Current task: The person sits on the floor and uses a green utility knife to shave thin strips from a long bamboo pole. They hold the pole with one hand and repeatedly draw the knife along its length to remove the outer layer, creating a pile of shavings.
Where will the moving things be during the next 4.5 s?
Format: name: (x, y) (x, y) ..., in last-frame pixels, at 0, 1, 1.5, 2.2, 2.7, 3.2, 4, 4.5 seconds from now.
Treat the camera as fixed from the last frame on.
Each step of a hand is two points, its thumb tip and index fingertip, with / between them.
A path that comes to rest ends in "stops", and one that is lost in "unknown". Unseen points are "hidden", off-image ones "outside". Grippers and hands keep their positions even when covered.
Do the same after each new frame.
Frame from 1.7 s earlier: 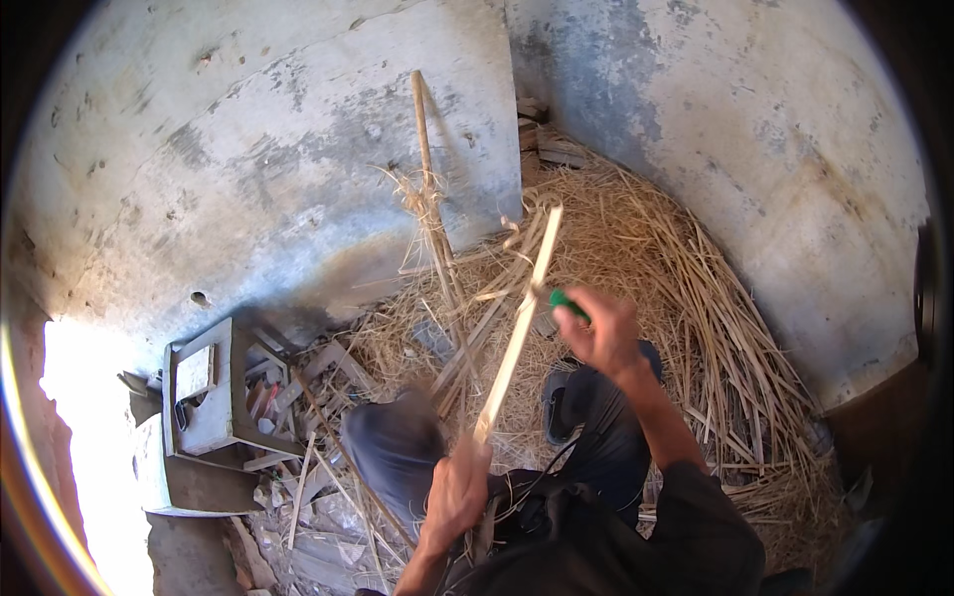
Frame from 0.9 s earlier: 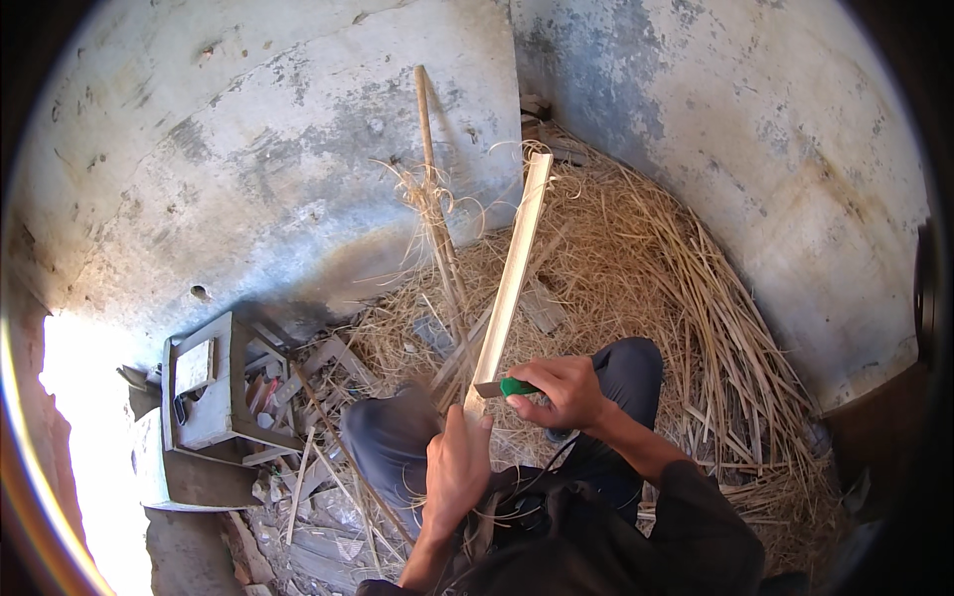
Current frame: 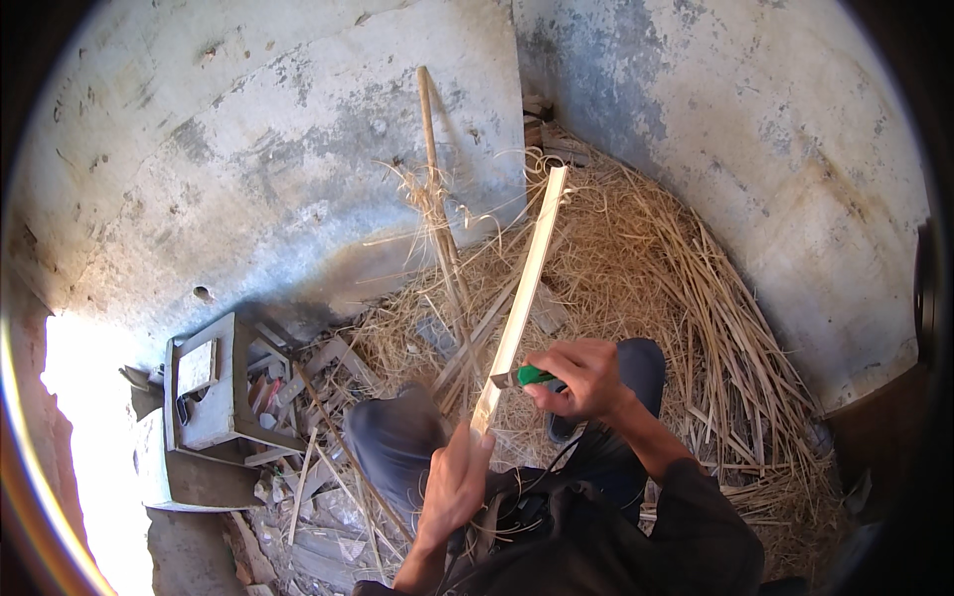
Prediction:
long pale bamboo strip: (510, 343) (478, 342) (494, 328) (507, 364) (495, 330) (497, 333) (491, 346) (483, 402)
green utility knife: (531, 375) (553, 345) (518, 384) (612, 256) (513, 384) (515, 381) (518, 375) (639, 229)
left hand: (487, 437)/(482, 434) (470, 427)/(456, 436) (486, 412)/(468, 423) (486, 452)/(471, 459) (487, 416)/(470, 424) (489, 424)/(473, 431) (477, 443)/(464, 448) (467, 475)/(452, 487)
right hand: (526, 387)/(531, 366) (543, 351)/(541, 332) (514, 390)/(513, 371) (608, 255)/(603, 245) (507, 394)/(508, 373) (511, 391)/(515, 368) (511, 389)/(516, 365) (629, 228)/(628, 226)

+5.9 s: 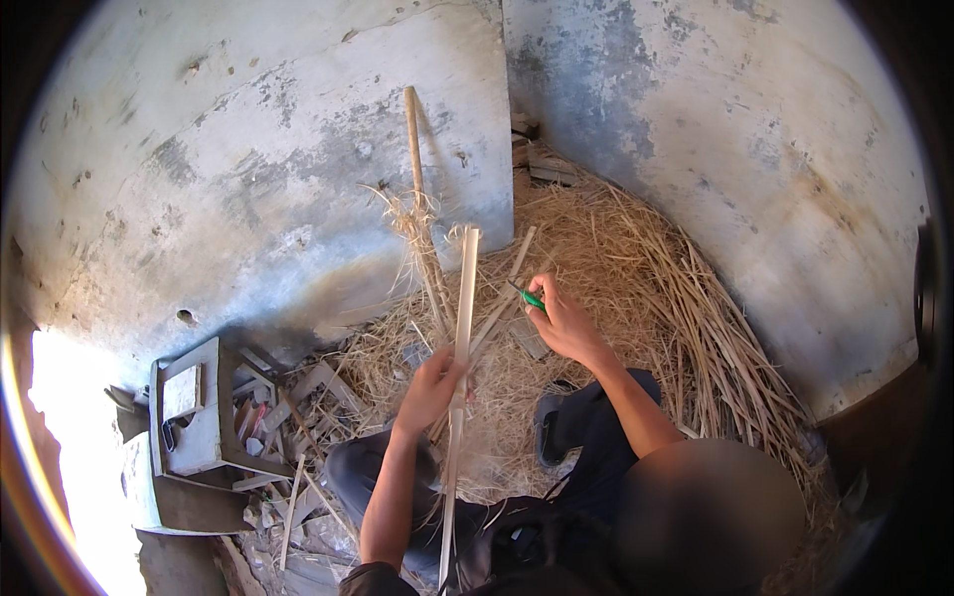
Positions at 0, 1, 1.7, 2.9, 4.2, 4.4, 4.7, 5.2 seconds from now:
long pale bamboo strip: (459, 372) (452, 364) (469, 374) (448, 360) (453, 357) stops
green utility knife: (531, 299) (521, 319) (513, 296) (475, 347) (479, 343) (482, 339) (483, 334) (489, 324)
right hand: (530, 308)/(538, 290) (525, 330)/(515, 313) (488, 304)/(487, 308) (474, 354)/(474, 338) (478, 353)/(481, 339) (480, 349)/(484, 335) (481, 345)/(486, 331) (486, 334)/(490, 320)

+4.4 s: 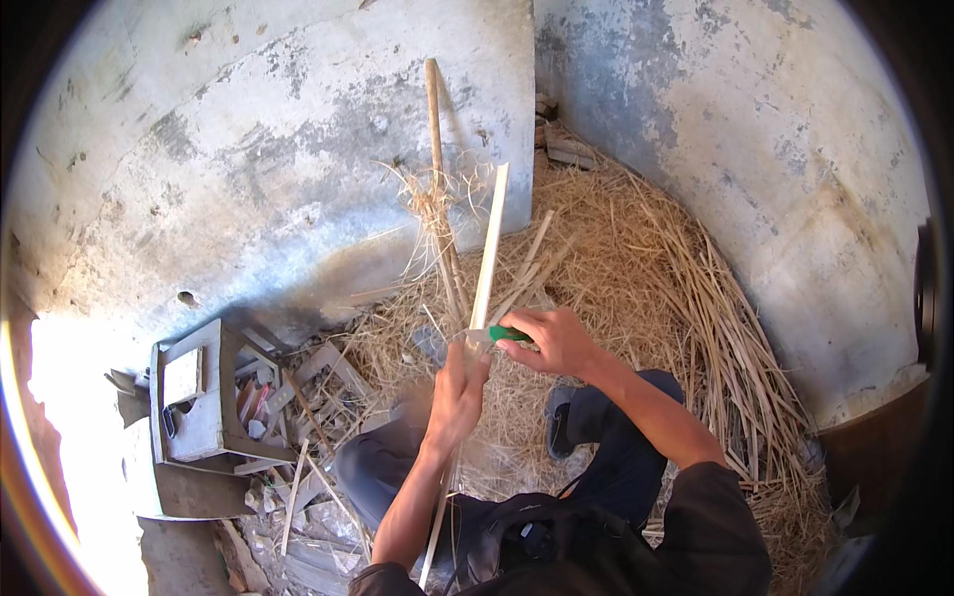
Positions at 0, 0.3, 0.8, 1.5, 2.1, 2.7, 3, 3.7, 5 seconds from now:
long pale bamboo strip: (473, 352) (472, 348) (475, 351) (480, 370) (509, 386) (462, 359) (458, 355) (459, 358) (482, 361)
green utility knife: (504, 334) (506, 329) (513, 319) (558, 252) (659, 209) (502, 327) (492, 346) (498, 333) (564, 254)
left hand: (484, 358)/(476, 355) (483, 359)/(476, 357) (484, 363)/(475, 362) (489, 383)/(474, 382) (513, 410)/(496, 394) (481, 368)/(468, 367) (477, 364)/(467, 366) (475, 363)/(468, 374) (492, 374)/(491, 381)
right hand: (502, 345)/(506, 329) (503, 341)/(508, 325) (509, 330)/(514, 314) (551, 259)/(556, 252) (650, 203)/(650, 206) (500, 339)/(502, 325) (491, 359)/(493, 342) (496, 346)/(498, 329) (544, 256)/(534, 262)

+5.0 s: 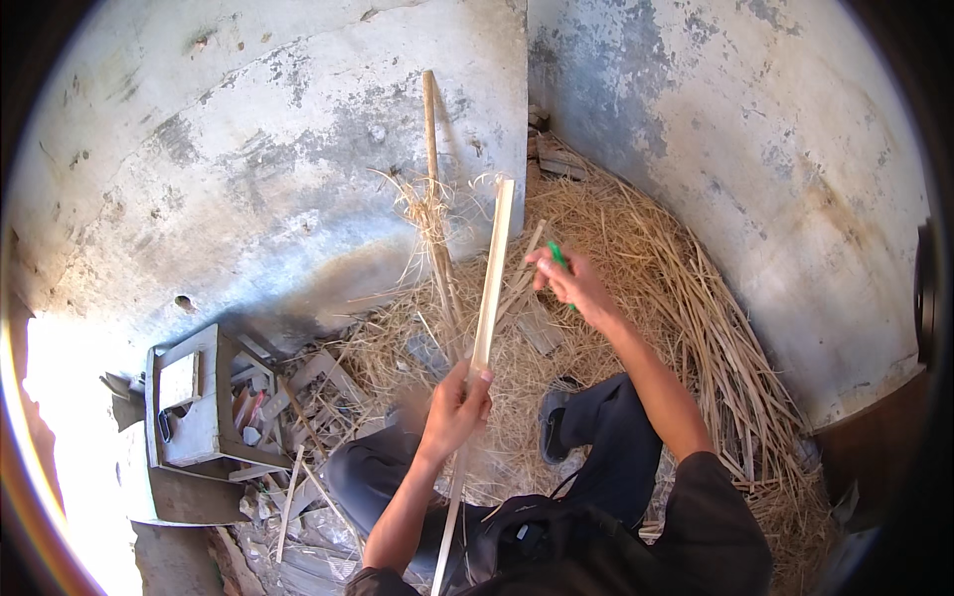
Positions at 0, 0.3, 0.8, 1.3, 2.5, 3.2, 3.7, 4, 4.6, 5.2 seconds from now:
long pale bamboo strip: (480, 362) (492, 376) (475, 364) (467, 363) (504, 388) (493, 384) (471, 384) (466, 385) (464, 385) (483, 392)
green utility knife: (559, 259) (545, 277) (506, 330) (499, 339) (586, 231) (545, 278) (504, 327) (492, 344) (499, 332) (542, 268)
left hand: (490, 373)/(488, 381) (503, 383)/(503, 387) (480, 364)/(492, 373) (471, 363)/(484, 371) (505, 393)/(512, 405) (500, 386)/(510, 390) (467, 359)/(483, 380) (459, 359)/(475, 383) (462, 361)/(474, 389) (483, 367)/(494, 388)
right hand: (540, 260)/(530, 267) (514, 292)/(515, 284) (504, 340)/(505, 330) (495, 352)/(499, 335) (585, 236)/(575, 241) (518, 297)/(512, 277) (501, 340)/(499, 325) (488, 358)/(492, 339) (496, 342)/(499, 324) (533, 276)/(535, 265)

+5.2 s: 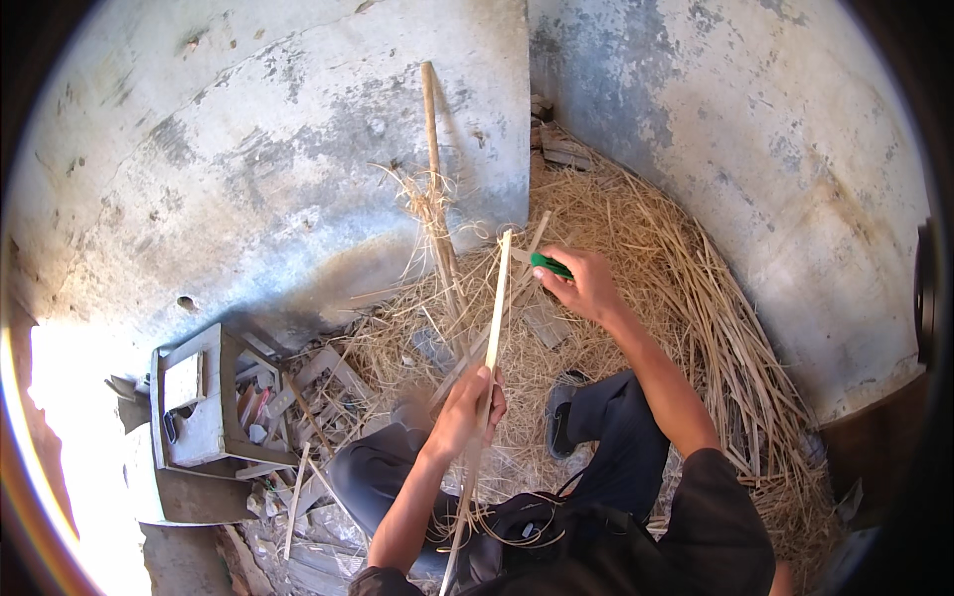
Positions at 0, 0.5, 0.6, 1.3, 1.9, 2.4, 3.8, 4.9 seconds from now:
long pale bamboo strip: (486, 392) (484, 391) (486, 392) (480, 387) (463, 385) (465, 386) (481, 397) (465, 382)
green utility knife: (544, 262) (538, 275) (539, 269) (562, 258) (494, 342) (498, 339) (558, 252) (495, 337)
left hand: (485, 366)/(497, 387) (488, 366)/(497, 389) (491, 369)/(496, 393) (496, 372)/(495, 375) (480, 368)/(483, 363) (478, 367)/(486, 372) (503, 384)/(501, 393) (479, 366)/(477, 376)
right hand: (535, 271)/(537, 259) (531, 284)/(530, 267) (531, 279)/(532, 262) (550, 268)/(549, 260) (493, 355)/(495, 338) (496, 353)/(499, 336) (555, 249)/(554, 249) (494, 350)/(496, 333)

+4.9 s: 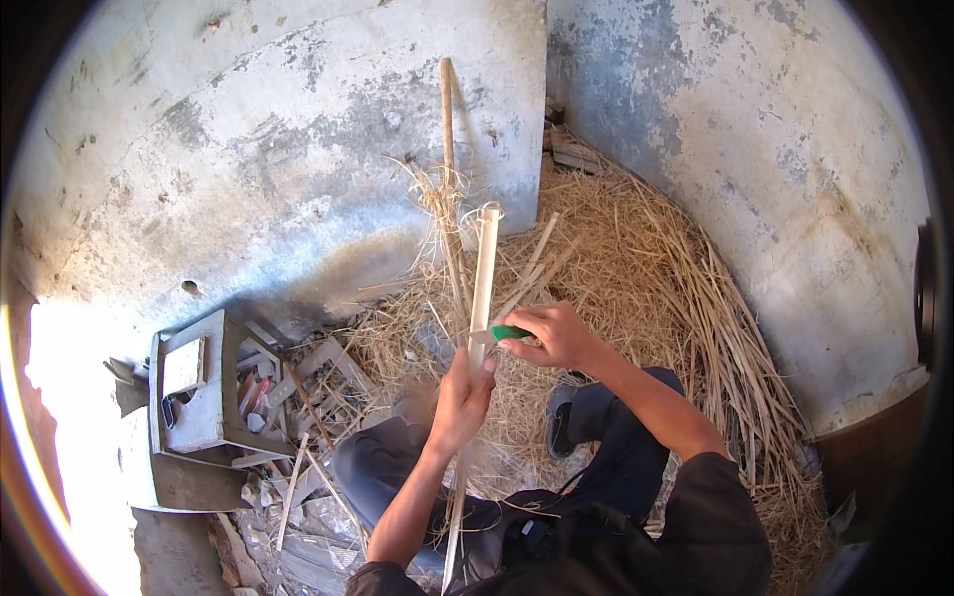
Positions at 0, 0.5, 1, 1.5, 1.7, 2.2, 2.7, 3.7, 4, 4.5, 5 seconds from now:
long pale bamboo strip: (474, 375) (475, 380) (488, 391) (489, 390) (484, 384) (472, 380) (472, 381) (493, 391) (506, 379) (476, 362) (474, 363)
green utility knife: (505, 332) (519, 315) (566, 254) (569, 254) (557, 278) (507, 336) (509, 331) (571, 264) (588, 260) (527, 309) (507, 338)
left hand: (489, 360)/(485, 370) (493, 363)/(487, 373) (506, 377)/(498, 385) (506, 373)/(505, 383) (496, 367)/(500, 375) (485, 366)/(484, 380) (489, 362)/(493, 375) (511, 376)/(510, 391) (510, 376)/(515, 389) (486, 357)/(492, 371) (474, 356)/(485, 374)
right hand: (504, 345)/(506, 329) (514, 327)/(516, 311) (555, 262)/(559, 253) (561, 261)/(560, 257) (545, 286)/(542, 277) (502, 348)/(506, 330) (505, 345)/(512, 327) (570, 251)/(559, 272) (587, 236)/(570, 262) (523, 317)/(523, 310) (505, 350)/(510, 334)

